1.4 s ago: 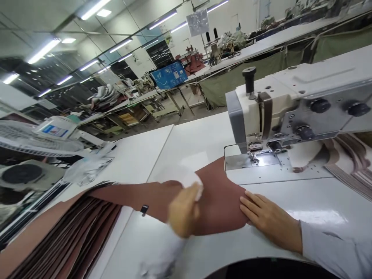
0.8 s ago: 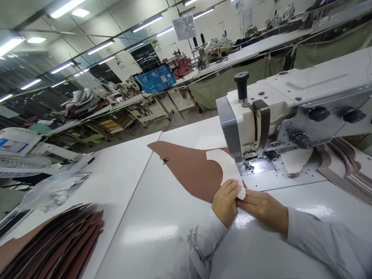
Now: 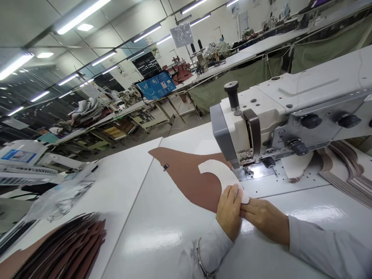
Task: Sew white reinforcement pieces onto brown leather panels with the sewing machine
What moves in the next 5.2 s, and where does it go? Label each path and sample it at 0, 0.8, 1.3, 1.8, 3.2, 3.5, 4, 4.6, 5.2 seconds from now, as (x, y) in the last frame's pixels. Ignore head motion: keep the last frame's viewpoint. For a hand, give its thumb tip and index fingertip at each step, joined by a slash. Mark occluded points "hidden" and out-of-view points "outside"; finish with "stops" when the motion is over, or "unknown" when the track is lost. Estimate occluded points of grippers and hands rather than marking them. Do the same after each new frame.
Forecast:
brown leather panel: (195, 178) (203, 164) (204, 161) (204, 161) (205, 158) stops
curved white reinforcement piece: (226, 174) (231, 166) (232, 166) (232, 166) (232, 169) (233, 170) (233, 170) (232, 170) (249, 177)
left hand: (236, 200)/(242, 191) (244, 189)/(252, 182) (245, 185)/(253, 179) (245, 184)/(253, 182) (252, 182)/(248, 186) (249, 184)/(250, 184) (250, 184)/(251, 181) (251, 184)/(249, 184) (247, 180)/(246, 181)
right hand: (243, 213)/(238, 216) (250, 197)/(244, 200) (249, 194)/(246, 199) (248, 195)/(245, 200) (259, 198)/(251, 195) (264, 193)/(258, 192) (263, 196)/(253, 193) (238, 215)/(237, 196) (232, 213)/(234, 191)

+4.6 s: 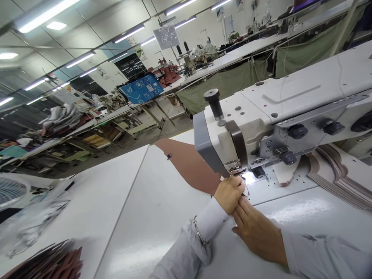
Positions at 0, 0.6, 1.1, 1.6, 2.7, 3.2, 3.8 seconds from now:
brown leather panel: (195, 168) (196, 165) (197, 165) (198, 164) (195, 161) (195, 160) (179, 186)
curved white reinforcement piece: (224, 178) (241, 184) (221, 169) (203, 155) (201, 152) (216, 156) (201, 193)
left hand: (243, 192)/(242, 192) (240, 187)/(239, 189) (242, 187)/(240, 190) (235, 188)/(241, 185) (232, 185)/(238, 182) (226, 185)/(225, 169) (208, 223)/(210, 212)
right hand: (232, 227)/(230, 207) (226, 226)/(227, 202) (238, 216)/(235, 205) (253, 193)/(245, 189) (252, 189)/(245, 187) (250, 193)/(245, 186) (252, 195)/(247, 190)

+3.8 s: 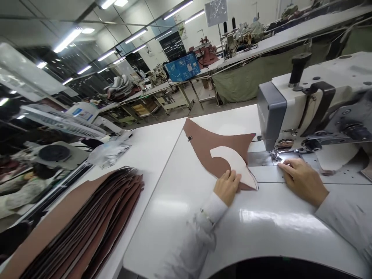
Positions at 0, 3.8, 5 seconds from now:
brown leather panel: hidden (274, 174) (221, 154)
curved white reinforcement piece: hidden outside (241, 147)
left hand: (237, 182)/(240, 175) outside (238, 164)/(243, 161)
right hand: (285, 170)/(279, 167) (355, 205)/(348, 188) (273, 191)/(261, 187)

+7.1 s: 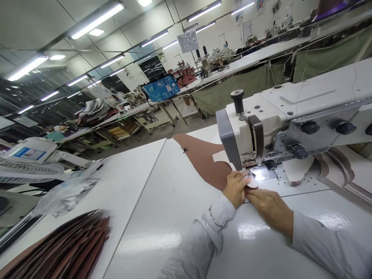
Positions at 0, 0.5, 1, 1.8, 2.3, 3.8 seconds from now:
brown leather panel: (209, 163) (209, 163) (209, 162) (210, 160) (211, 160) (208, 155)
curved white reinforcement piece: (232, 165) (232, 166) (232, 166) (238, 171) (236, 172) (231, 155)
left hand: (246, 186)/(252, 182) (246, 186)/(252, 182) (247, 186)/(252, 184) (251, 182)/(253, 187) (253, 185)/(253, 188) (246, 177)/(248, 175)
right hand: (252, 198)/(246, 200) (252, 198)/(247, 201) (253, 199)/(246, 200) (250, 207)/(240, 196) (265, 196)/(255, 190) (260, 185)/(255, 180)

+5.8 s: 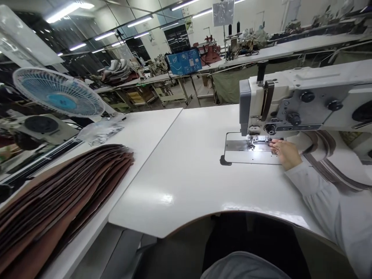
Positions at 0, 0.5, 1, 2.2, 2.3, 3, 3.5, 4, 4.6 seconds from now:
blue thread snips: hidden hidden outside hidden hidden (262, 144) (263, 146) (271, 148) (281, 150)

